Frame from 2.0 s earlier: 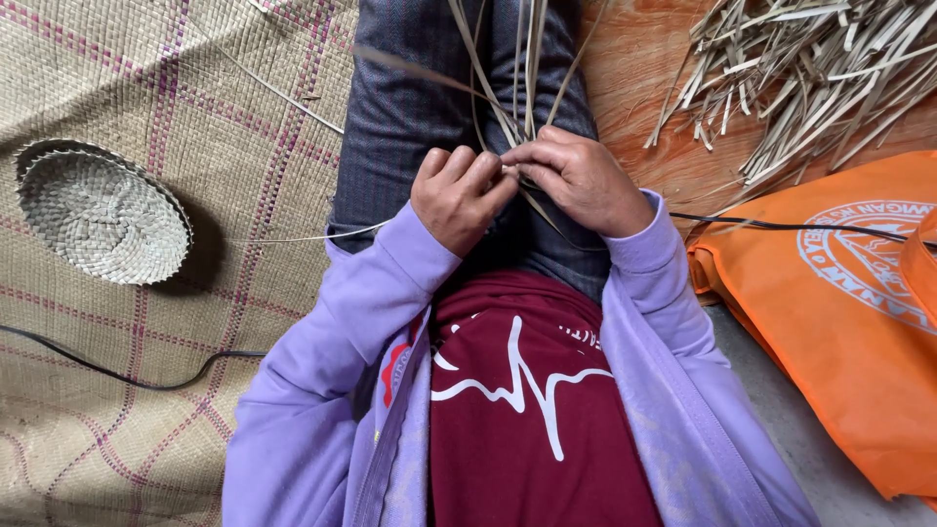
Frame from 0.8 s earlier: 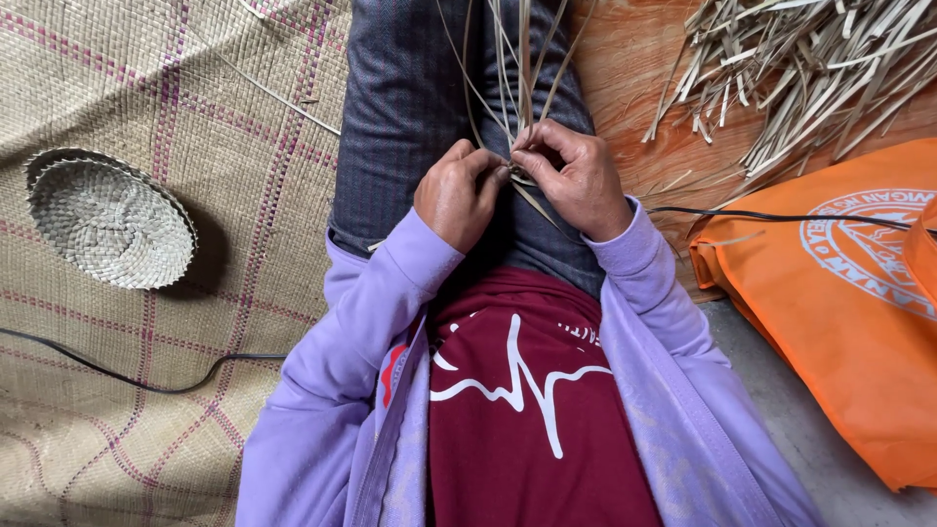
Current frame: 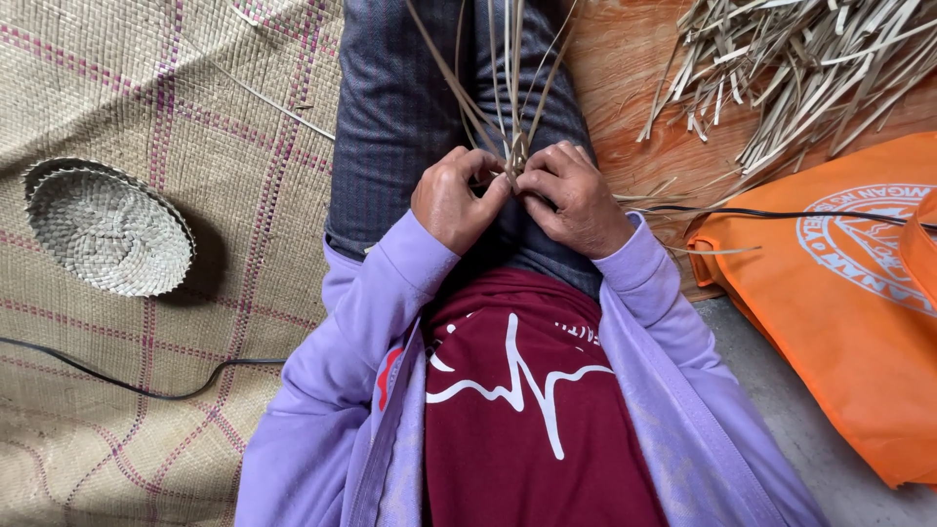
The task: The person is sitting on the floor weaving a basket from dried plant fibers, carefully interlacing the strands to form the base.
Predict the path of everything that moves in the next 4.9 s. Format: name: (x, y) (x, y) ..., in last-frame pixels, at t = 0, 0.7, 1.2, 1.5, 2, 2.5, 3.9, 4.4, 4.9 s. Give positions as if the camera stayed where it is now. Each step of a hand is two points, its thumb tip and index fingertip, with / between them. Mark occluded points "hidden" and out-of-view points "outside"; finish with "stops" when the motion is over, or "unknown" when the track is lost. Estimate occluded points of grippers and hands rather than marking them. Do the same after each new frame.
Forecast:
woven fiber basket base with loose strands: (514, 170) (515, 164) (512, 167) (515, 171) (518, 172) (516, 170) (520, 169) (486, 193) (486, 193)
single thin dried fiber strip: (263, 98) (263, 98) (263, 98) (263, 98) (263, 98) (263, 98) (263, 98) (216, 110) outside
left hand: (505, 180)/(498, 174) (502, 169)/(503, 165) (509, 180)/(509, 163) (509, 183)/(506, 169) (504, 170)/(507, 180) (507, 167)/(508, 182) (331, 208)/(339, 162) (197, 105)/(193, 101) (159, 2)/(175, 18)
right hand: (521, 189)/(514, 188) (692, 222)/(659, 221) (610, 176)/(596, 161) (514, 184)/(527, 160) (510, 190)/(522, 166) (524, 174)/(525, 165) (548, 164)/(543, 156) (563, 165)/(559, 142) (563, 155)/(560, 131)

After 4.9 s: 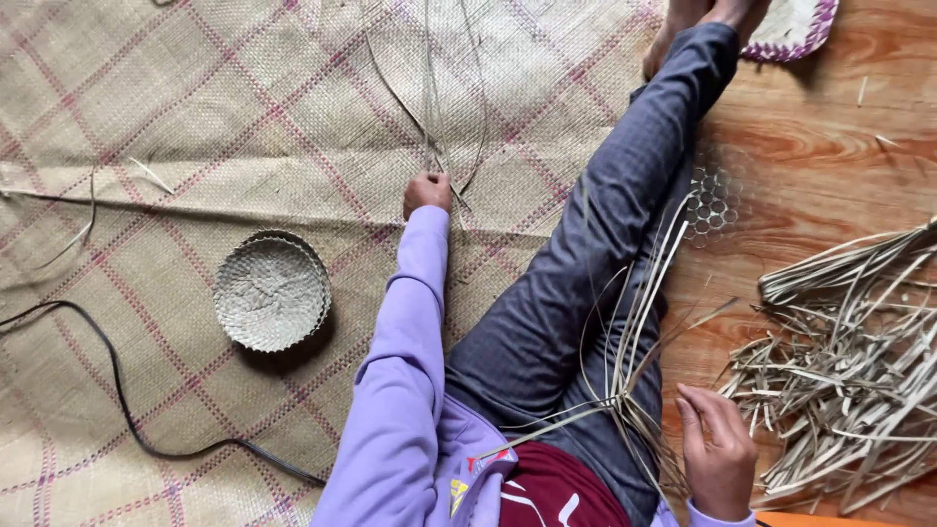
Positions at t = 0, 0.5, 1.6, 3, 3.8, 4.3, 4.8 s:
woven fiber basket base with loose strands: (615, 401) (615, 401) (632, 415) (623, 388) stops
single thin dried fiber strip: (430, 146) (436, 203) (649, 397) (626, 386) (635, 387) (635, 384) (622, 381)
left hand: (440, 174)/(438, 184) (405, 177)/(411, 178) (629, 390)/(630, 394) (620, 376)/(629, 379) (618, 385)/(612, 385) (614, 383)/(607, 384) (612, 382)/(615, 382)
right hand: (679, 407)/(685, 390) (693, 412)/(696, 397) (671, 410)/(668, 410) (641, 388)/(648, 392) (684, 388)/(692, 393) (816, 423)/(809, 428) (630, 375)/(629, 374)

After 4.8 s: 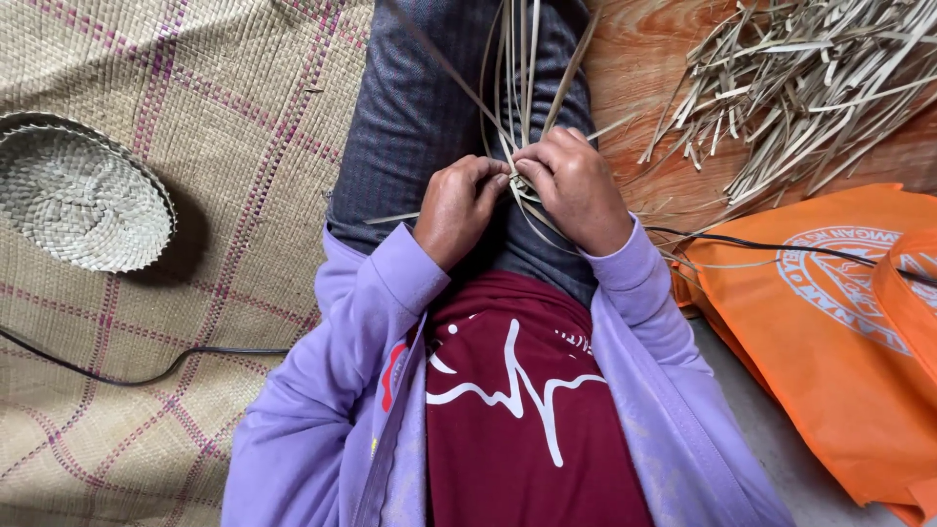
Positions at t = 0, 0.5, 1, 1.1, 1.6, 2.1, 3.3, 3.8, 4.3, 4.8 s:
woven fiber basket base with loose strands: (518, 180) (521, 182) (526, 185) (526, 186) (523, 182) (529, 185) (525, 174) (533, 176) stops
left hand: (502, 179)/(507, 177) (507, 184)/(508, 183) (509, 184)/(512, 183) (511, 185)/(512, 183) (516, 190)/(516, 189) (518, 189)/(515, 187) (520, 179)/(515, 185) (529, 192)/(520, 187) (524, 195)/(517, 185) (531, 191)/(525, 180)
right hand: (517, 164)/(517, 161) (517, 204)/(517, 207) (525, 209)/(538, 221) (536, 189)/(544, 197) (522, 175)/(528, 180) (536, 186)/(546, 162) (623, 195)/(710, 143) (543, 175)/(551, 179) (524, 193)/(524, 185) (521, 229)/(533, 180)

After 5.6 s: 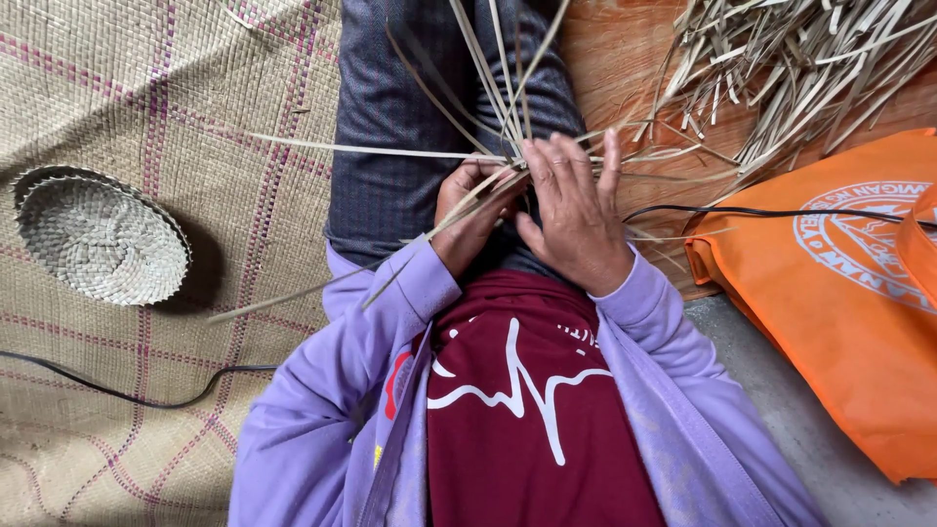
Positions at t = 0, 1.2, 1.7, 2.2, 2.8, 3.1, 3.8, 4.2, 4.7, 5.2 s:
left hand: (521, 180)/(510, 177) (553, 231)/(531, 190) (431, 33)/outside (504, 342)/(513, 347) (504, 172)/(493, 177) (499, 175)/(493, 178) (500, 175)/(499, 184) stops
right hand: (524, 210)/(524, 141) (527, 196)/(541, 186) (509, 188)/(528, 137) (511, 177)/(518, 118) (516, 186)/(521, 130) (527, 187)/(528, 166) (523, 175)/(525, 178) (519, 184)/(520, 180) (518, 194)/(513, 190) (518, 212)/(530, 211)

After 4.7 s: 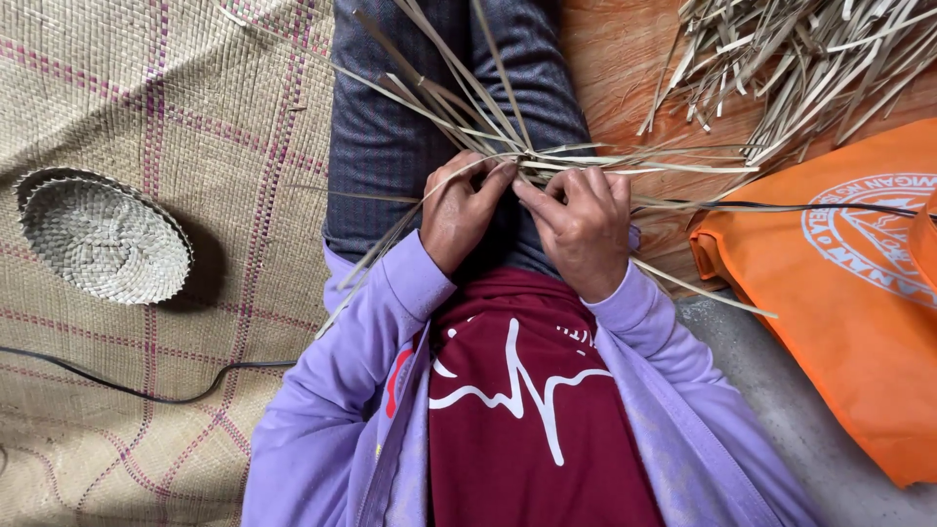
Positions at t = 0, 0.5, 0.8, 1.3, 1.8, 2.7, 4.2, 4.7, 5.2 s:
left hand: (514, 168)/(501, 184) (511, 171)/(507, 184) (513, 168)/(509, 183) (506, 176)/(504, 178) (514, 175)/(520, 168) (520, 173)/(523, 171) (516, 175)/(517, 175) stops
right hand: (525, 190)/(520, 186) (524, 208)/(536, 207) (537, 211)/(540, 196) (491, 158)/(497, 150) (527, 207)/(521, 207) (529, 187)/(544, 184) (537, 172)/(541, 171) (521, 203)/(527, 203) (581, 220)/(578, 219)

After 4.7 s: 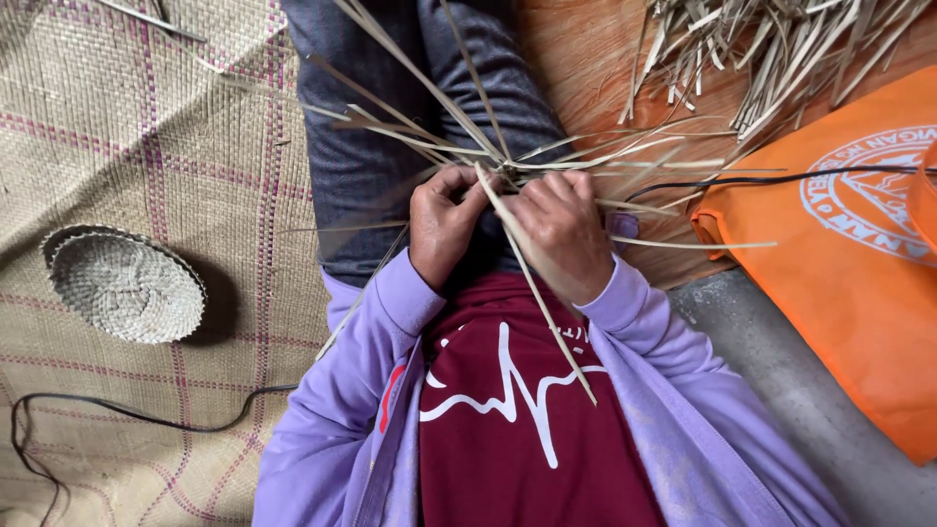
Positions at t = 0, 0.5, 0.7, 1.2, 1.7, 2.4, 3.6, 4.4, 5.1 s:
woven fiber basket base with loose strands: (502, 173) (499, 168) (500, 161) (491, 164) (493, 171) (495, 173) (478, 169) (501, 175) (501, 173)
left hand: (497, 184)/(493, 185) (492, 175)/(493, 186) (493, 173)/(492, 180) (493, 181)/(484, 158) (491, 177)/(490, 168) (486, 259)/(469, 255) (486, 183)/(482, 186) (493, 185)/(496, 182) (493, 182)/(497, 170)
right hand: (496, 206)/(503, 205) (565, 215)/(561, 214) (561, 246)/(565, 244) (494, 164)/(493, 159) (501, 172)/(491, 161) (499, 174)/(488, 161) (479, 172)/(473, 159) (523, 196)/(501, 199) (503, 157)/(498, 151)

